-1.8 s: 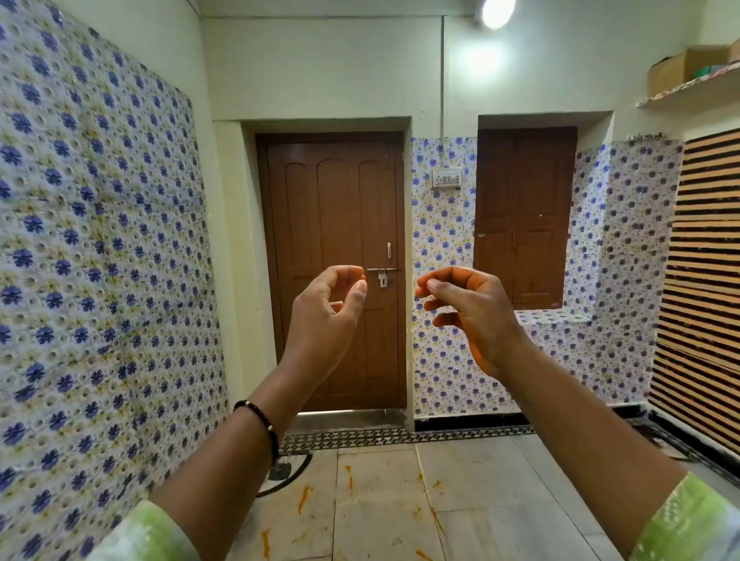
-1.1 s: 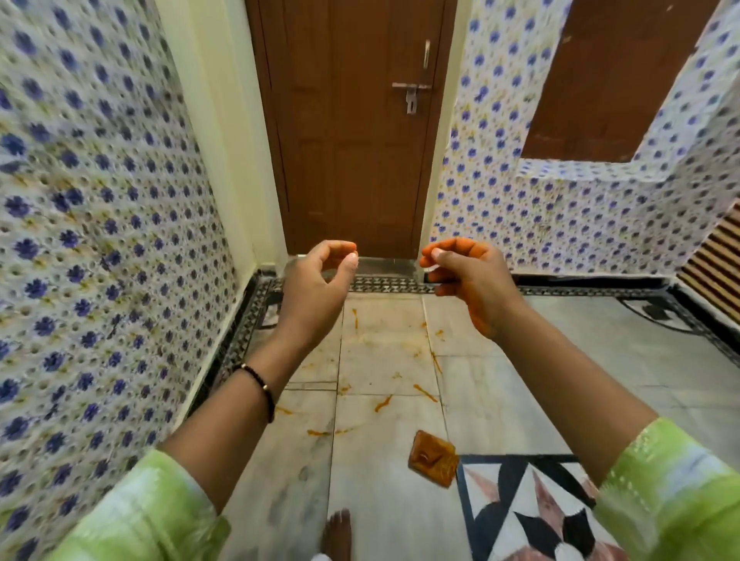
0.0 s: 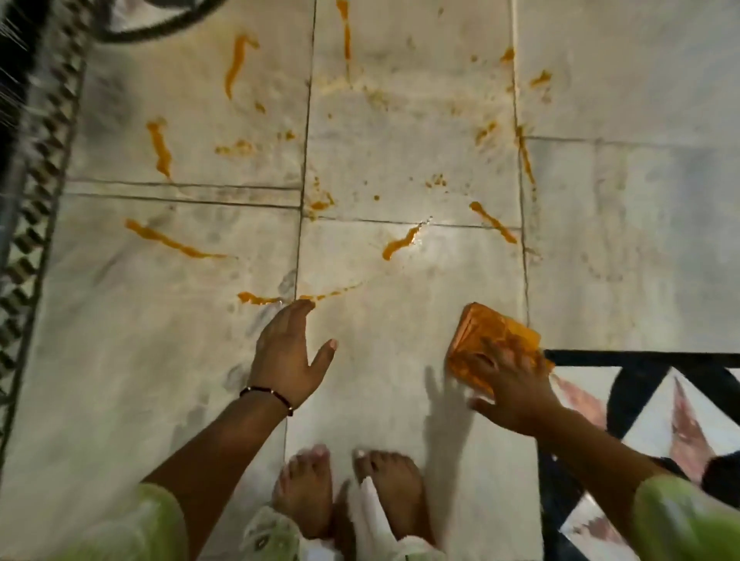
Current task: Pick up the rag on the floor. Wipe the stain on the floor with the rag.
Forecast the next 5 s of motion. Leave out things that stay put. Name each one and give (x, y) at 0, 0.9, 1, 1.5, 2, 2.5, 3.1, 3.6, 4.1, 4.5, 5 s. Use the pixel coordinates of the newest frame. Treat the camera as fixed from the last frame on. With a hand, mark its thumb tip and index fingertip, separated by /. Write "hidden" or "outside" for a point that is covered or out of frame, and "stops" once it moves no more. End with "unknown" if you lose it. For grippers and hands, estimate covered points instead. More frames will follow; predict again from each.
orange rag: (495, 350) (315, 342) (342, 303) (318, 289) (298, 282) (292, 306) (301, 334) (323, 327) (343, 300) (296, 240) (269, 259)
left hand: (335, 337)/(311, 307) (250, 334)/(211, 298) (243, 336)/(202, 299) (250, 343)/(208, 314) (251, 344)/(206, 313) (248, 348)/(208, 314) (243, 346)/(207, 316) stops
right hand: (459, 397)/(466, 344) (308, 371)/(274, 344) (327, 331)/(301, 298) (301, 314)/(276, 289) (269, 302)/(249, 278) (259, 320)/(242, 295) (268, 360)/(249, 338) (284, 351)/(271, 326) (302, 319)/(295, 292) (263, 252)/(252, 228) (235, 274)/(221, 253)

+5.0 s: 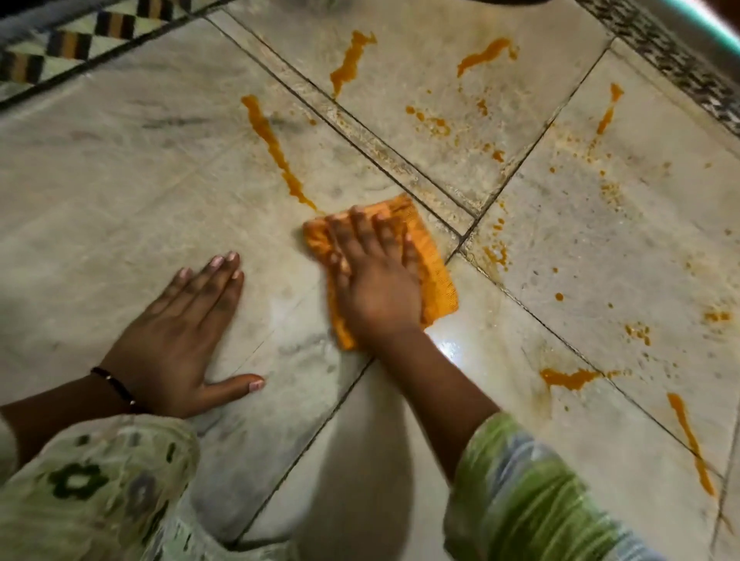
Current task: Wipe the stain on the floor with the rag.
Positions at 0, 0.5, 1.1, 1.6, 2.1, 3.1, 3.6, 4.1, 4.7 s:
orange rag: (382, 270) (348, 336) (471, 420) (555, 484) (579, 459) (520, 385) (543, 371) (543, 365) (528, 420)
left hand: (264, 372)/(239, 276) (267, 371)/(240, 276) (429, 344)/(439, 273) (438, 351)/(433, 284) (426, 350)/(432, 286) (430, 356)/(429, 288) (432, 357)/(428, 288) (431, 359)/(429, 289) (430, 363)/(430, 290)
right hand: (334, 254)/(336, 216) (285, 323)/(287, 277) (432, 427)/(418, 375) (510, 466)/(515, 415) (530, 448)/(537, 396) (476, 370)/(488, 321) (504, 343)/(522, 304) (499, 338)/(517, 297) (503, 462)/(476, 420)

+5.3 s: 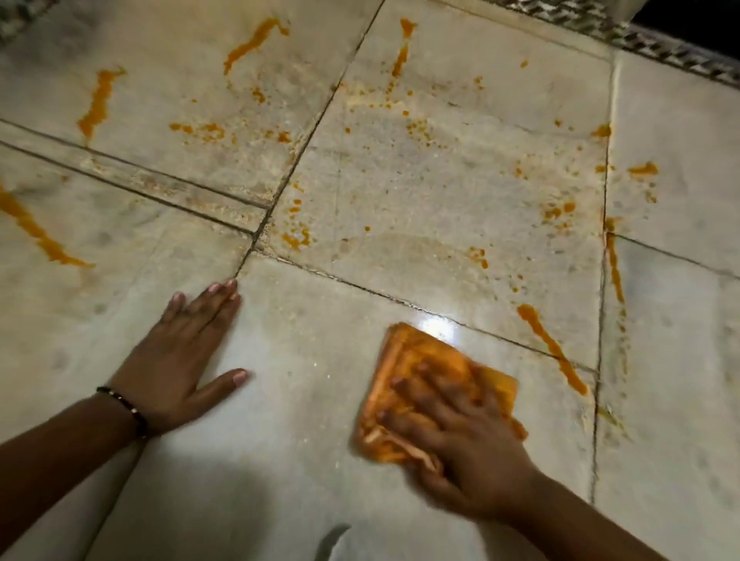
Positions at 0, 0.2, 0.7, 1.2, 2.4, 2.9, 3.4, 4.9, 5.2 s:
orange rag: (438, 399) (480, 336) (462, 380) (421, 420) (563, 430) (498, 353) (563, 309) (536, 452) (622, 357)
left hand: (250, 366)/(241, 296) (325, 383)/(298, 311) (240, 335)/(209, 282) (245, 342)/(223, 290) (413, 395)/(392, 321) (413, 398)/(390, 324) (413, 397)/(391, 320) stops
right hand: (407, 458)/(381, 408) (426, 337)/(427, 293) (421, 398)/(402, 354) (387, 465)/(364, 412) (515, 423)/(514, 374) (450, 352)/(445, 306) (521, 285)/(530, 251) (489, 470)/(477, 414) (578, 331)/(584, 295)

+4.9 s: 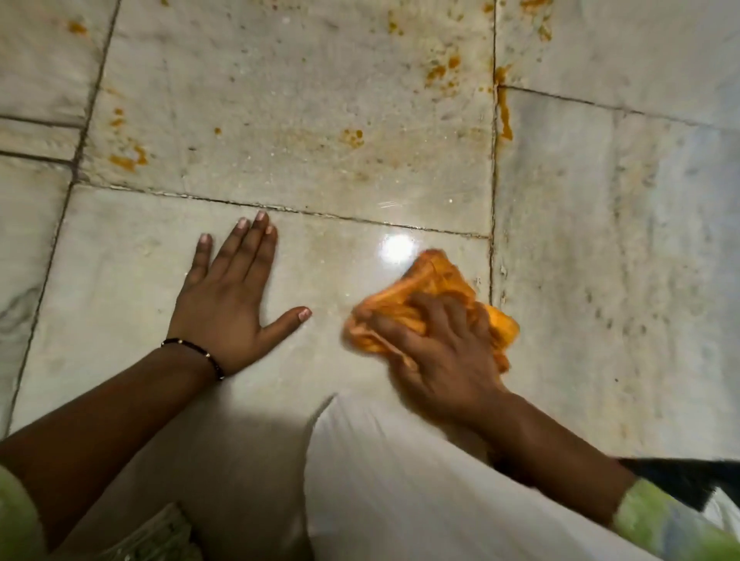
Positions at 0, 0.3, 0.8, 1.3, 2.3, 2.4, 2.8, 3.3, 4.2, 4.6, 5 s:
orange rag: (431, 326) (511, 216) (477, 237) (431, 266) (329, 212) (365, 262) (343, 148) (338, 230) (101, 160) (231, 234) (230, 94)
left hand: (307, 305)/(271, 229) (306, 299)/(268, 225) (306, 302)/(266, 228) (306, 302)/(233, 223) (309, 299)/(237, 231) (307, 300)/(237, 231) (256, 319)/(214, 205) (77, 297)/(39, 200) (84, 276)/(10, 199) stops
right hand: (390, 353)/(372, 305) (467, 200)/(473, 160) (436, 229)/(431, 190) (393, 283)/(373, 242) (281, 233)/(258, 189) (321, 286)/(297, 240) (288, 153)/(267, 111) (293, 263)/(282, 224) (45, 180)/(3, 141) (175, 239)/(181, 187) (176, 77)/(174, 36)

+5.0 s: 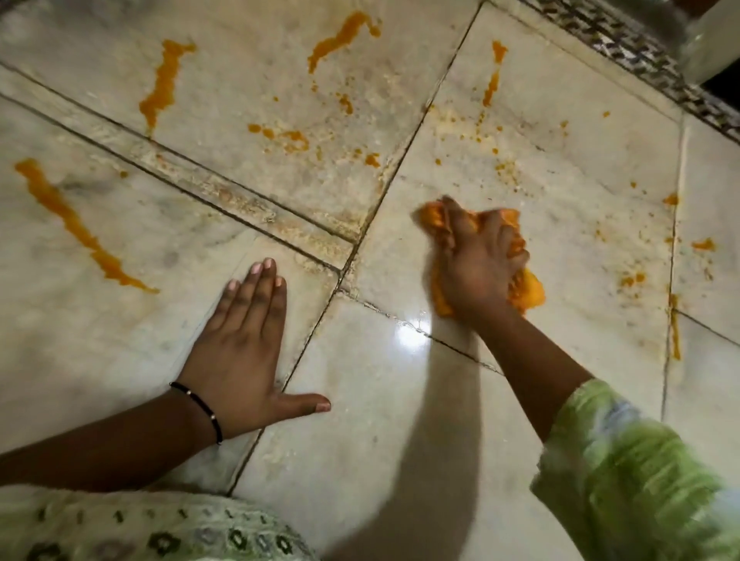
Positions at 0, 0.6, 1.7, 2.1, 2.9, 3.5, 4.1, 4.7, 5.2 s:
orange rag: (480, 257) (481, 243) (390, 259) (543, 384) (531, 292) (515, 338) (403, 391) (145, 273) (232, 308)
left hand: (334, 390)/(271, 284) (333, 390)/(273, 279) (337, 385)/(273, 279) (334, 389)/(274, 280) (334, 390)/(273, 280) (333, 388)/(275, 282) (81, 334)/outside outside (2, 337)/outside
right hand: (443, 230)/(449, 197) (445, 222)/(460, 193) (352, 233)/(356, 204) (506, 348)/(519, 321) (499, 255)/(520, 235) (470, 301)/(478, 272) (348, 381)/(364, 330) (191, 178)/(128, 200) (148, 289)/(179, 211)

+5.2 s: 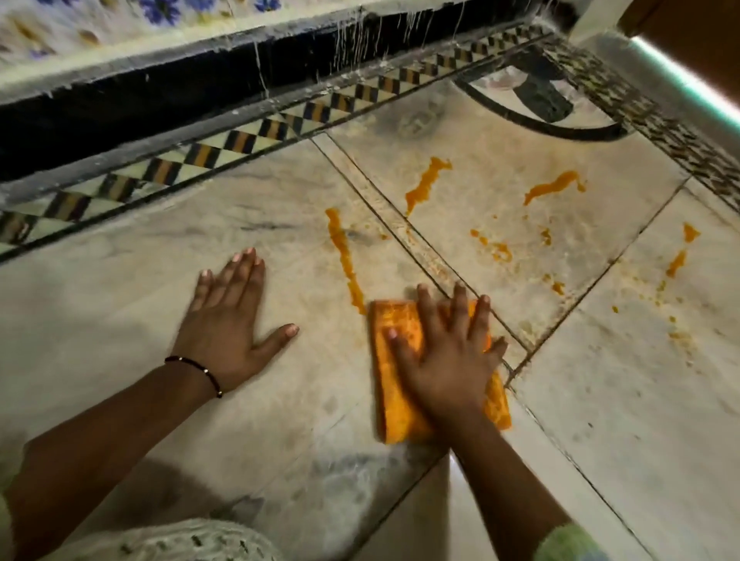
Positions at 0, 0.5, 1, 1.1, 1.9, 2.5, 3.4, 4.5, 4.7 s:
orange rag: (438, 368) (374, 253) (469, 293) (418, 266) (375, 386) (422, 373) (391, 245) (348, 259) (382, 231)
left hand: (295, 322)/(260, 261) (281, 306)/(263, 268) (288, 311)/(262, 268) (290, 313)/(261, 268) (283, 308)/(263, 268) (282, 308)/(263, 268) (302, 272)/(255, 217) (310, 288)/(257, 220) (310, 288)/(256, 219)
right hand: (392, 329)/(424, 281) (337, 223)/(342, 191) (439, 260)/(454, 229) (386, 236)/(401, 200) (329, 381)/(323, 334) (391, 362)/(369, 315) (358, 212)/(371, 186) (313, 253)/(294, 225) (349, 206)/(345, 180)

